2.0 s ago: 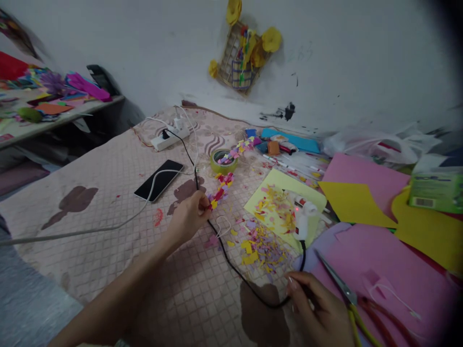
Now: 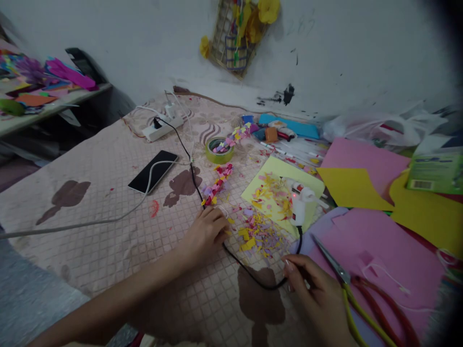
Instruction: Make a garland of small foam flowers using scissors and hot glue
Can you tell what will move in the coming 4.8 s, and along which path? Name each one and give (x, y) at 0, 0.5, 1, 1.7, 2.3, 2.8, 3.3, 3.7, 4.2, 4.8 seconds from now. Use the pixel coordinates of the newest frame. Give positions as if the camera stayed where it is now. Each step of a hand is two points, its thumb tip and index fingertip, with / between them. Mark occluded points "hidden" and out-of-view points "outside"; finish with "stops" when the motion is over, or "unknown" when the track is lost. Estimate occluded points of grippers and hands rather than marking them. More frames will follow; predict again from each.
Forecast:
white hot glue gun: (302, 201) (302, 201) (302, 201) (302, 201) (302, 201) (302, 201) (302, 198) (315, 194) (269, 222) (267, 222)
small yellow foam flower: hidden hidden hidden (214, 208) (200, 213) (204, 221) (210, 216) (214, 204) (220, 194) (221, 194)
left hand: (226, 232)/(229, 233) (227, 233)/(230, 235) (227, 235)/(227, 237) (214, 213)/(209, 215) (199, 219)/(196, 220) (202, 221)/(202, 224) (210, 217)/(208, 219) (214, 210)/(213, 211) (219, 195)/(219, 199) (222, 196)/(221, 198)
right hand: (289, 266)/(282, 264) (287, 266)/(282, 264) (287, 266)/(281, 263) (283, 263)/(279, 263) (270, 262)/(265, 262) (265, 240)/(261, 241) (290, 212)/(304, 205) (298, 199)/(303, 209) (259, 238)/(254, 238) (259, 237)/(255, 239)

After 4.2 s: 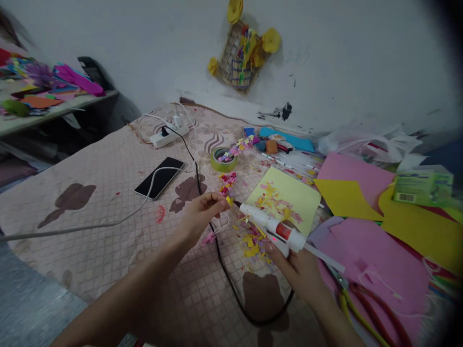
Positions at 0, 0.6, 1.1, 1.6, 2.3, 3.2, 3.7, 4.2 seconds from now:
white hot glue gun: (275, 228) (273, 229) (269, 228) (301, 210) (300, 218) stops
small yellow foam flower: (229, 200) (230, 201) (230, 201) (215, 215) (214, 228) (216, 228) stops
left hand: (229, 202)/(227, 205) (231, 203)/(229, 205) (231, 203)/(229, 206) (213, 220)/(214, 221) (210, 228)/(213, 229) (209, 229)/(214, 229) stops
right hand: (266, 243)/(260, 243) (266, 243)/(261, 245) (265, 244)/(262, 244) (292, 221)/(296, 225) (238, 238)/(232, 240) (226, 234)/(219, 232) (225, 231)/(219, 233) (224, 230)/(220, 233)

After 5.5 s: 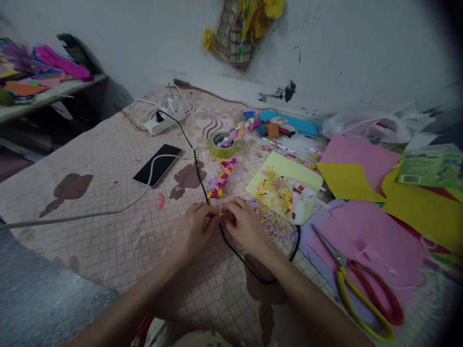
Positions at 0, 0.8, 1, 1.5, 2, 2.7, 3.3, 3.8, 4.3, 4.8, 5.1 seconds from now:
white hot glue gun: (302, 200) (302, 200) (302, 200) (302, 200) (302, 200) (302, 200) (302, 200) (302, 200) (310, 196) (317, 194) (314, 193)
small yellow foam flower: hidden hidden hidden hidden hidden hidden (246, 223) (254, 224) (241, 203) (238, 189) (240, 186)
left hand: (215, 217)/(219, 219) (215, 218)/(219, 219) (215, 218)/(219, 219) (218, 218)/(221, 221) (216, 217)/(219, 220) (208, 215)/(212, 216) (243, 225)/(246, 225) (254, 225)/(250, 227) (240, 207)/(237, 210) (237, 193)/(234, 197) (241, 188)/(237, 192)
right hand: (227, 217)/(221, 215) (227, 217)/(223, 211) (227, 216)/(223, 210) (228, 216)/(223, 210) (242, 213)/(236, 204) (243, 216)/(240, 215) (256, 228)/(253, 230) (262, 233)/(259, 220) (297, 208)/(315, 206) (300, 199)/(305, 210) (303, 205)/(304, 219)

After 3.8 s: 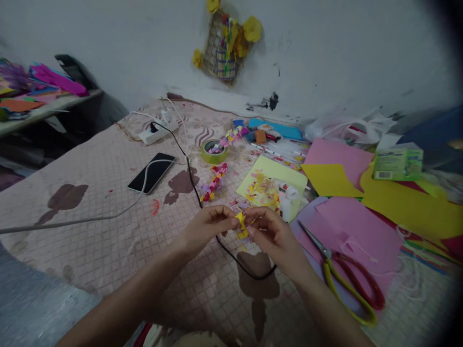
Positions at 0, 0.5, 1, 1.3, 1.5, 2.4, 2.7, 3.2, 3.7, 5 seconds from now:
white hot glue gun: (287, 198) (293, 193) (299, 191) (295, 190) (281, 194) (295, 198) (298, 199) (308, 198) stops
pale yellow sheet: (272, 187) (272, 187) (272, 187) (272, 187) (272, 187) (273, 185) (275, 185) (276, 186) (281, 184) (281, 184)
small yellow foam flower: (241, 221) (230, 203) (227, 190) (228, 187) (228, 184) hidden hidden hidden hidden hidden
left hand: (241, 221)/(238, 224) (228, 206)/(226, 210) (225, 193)/(223, 197) (228, 189)/(225, 193) (229, 187)/(226, 191) (246, 185)/(248, 181) (255, 182)/(256, 185) (256, 183)/(257, 184) (268, 178)/(267, 181) (279, 185)/(279, 189)
right hand: (249, 228)/(246, 217) (282, 205)/(298, 203) (285, 197)/(290, 208) (286, 202)/(289, 215) (274, 208)/(283, 222) (284, 209)/(284, 218) (286, 210)/(288, 222) (297, 209)/(295, 221) (297, 209)/(294, 221) (293, 209)/(294, 222)

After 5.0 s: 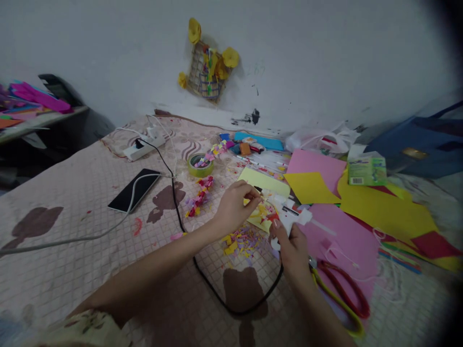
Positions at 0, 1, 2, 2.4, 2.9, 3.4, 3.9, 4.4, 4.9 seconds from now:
white hot glue gun: (287, 212) (286, 213) (282, 217) (286, 212) (297, 210) (303, 209) (310, 213) (311, 226) (301, 218)
pale yellow sheet: (260, 198) (260, 198) (260, 198) (261, 199) (259, 201) (257, 201) (261, 191) (269, 166) (256, 193)
left hand: (259, 198)/(260, 202) (261, 207)/(259, 209) (271, 206)/(272, 207) (257, 204)/(256, 206) (239, 201)/(235, 202) (249, 170)/(245, 166) (248, 165)/(246, 164) (239, 143)/(236, 143) (247, 165)/(244, 164)
right hand: (275, 221)/(277, 234) (274, 221)/(273, 227) (268, 225)/(269, 225) (273, 223)/(274, 223) (283, 216)/(282, 224) (288, 218)/(286, 224) (291, 221)/(289, 230) (285, 234)/(281, 227) (280, 229)/(277, 227)

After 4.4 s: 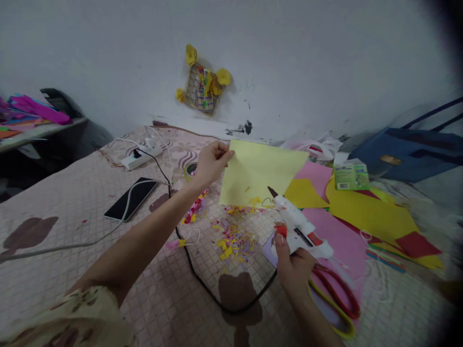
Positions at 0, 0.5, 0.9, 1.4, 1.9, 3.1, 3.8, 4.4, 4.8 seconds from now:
white hot glue gun: (298, 228) (289, 221) (264, 209) (243, 200) (245, 202) (245, 202) (245, 202) (246, 198) (252, 202)
pale yellow sheet: (259, 173) (250, 199) (248, 203) stops
small yellow foam flower: hidden hidden hidden hidden hidden (212, 228) (210, 218) (198, 211) (198, 201)
left hand: (232, 153)/(229, 153) (240, 172)/(238, 171) (225, 197)/(228, 196) (217, 219)/(224, 212) (188, 225)/(193, 227) (208, 239)/(210, 241) (207, 221)/(206, 223) (197, 212)/(195, 216) (198, 203)/(196, 206)
right hand: (275, 237)/(272, 231) (271, 232)/(268, 231) (259, 222)/(263, 233) (241, 206)/(246, 213) (254, 214)/(257, 205) (236, 241)/(234, 244) (249, 229)/(249, 229) (243, 205)/(248, 213) (245, 212)/(246, 206)

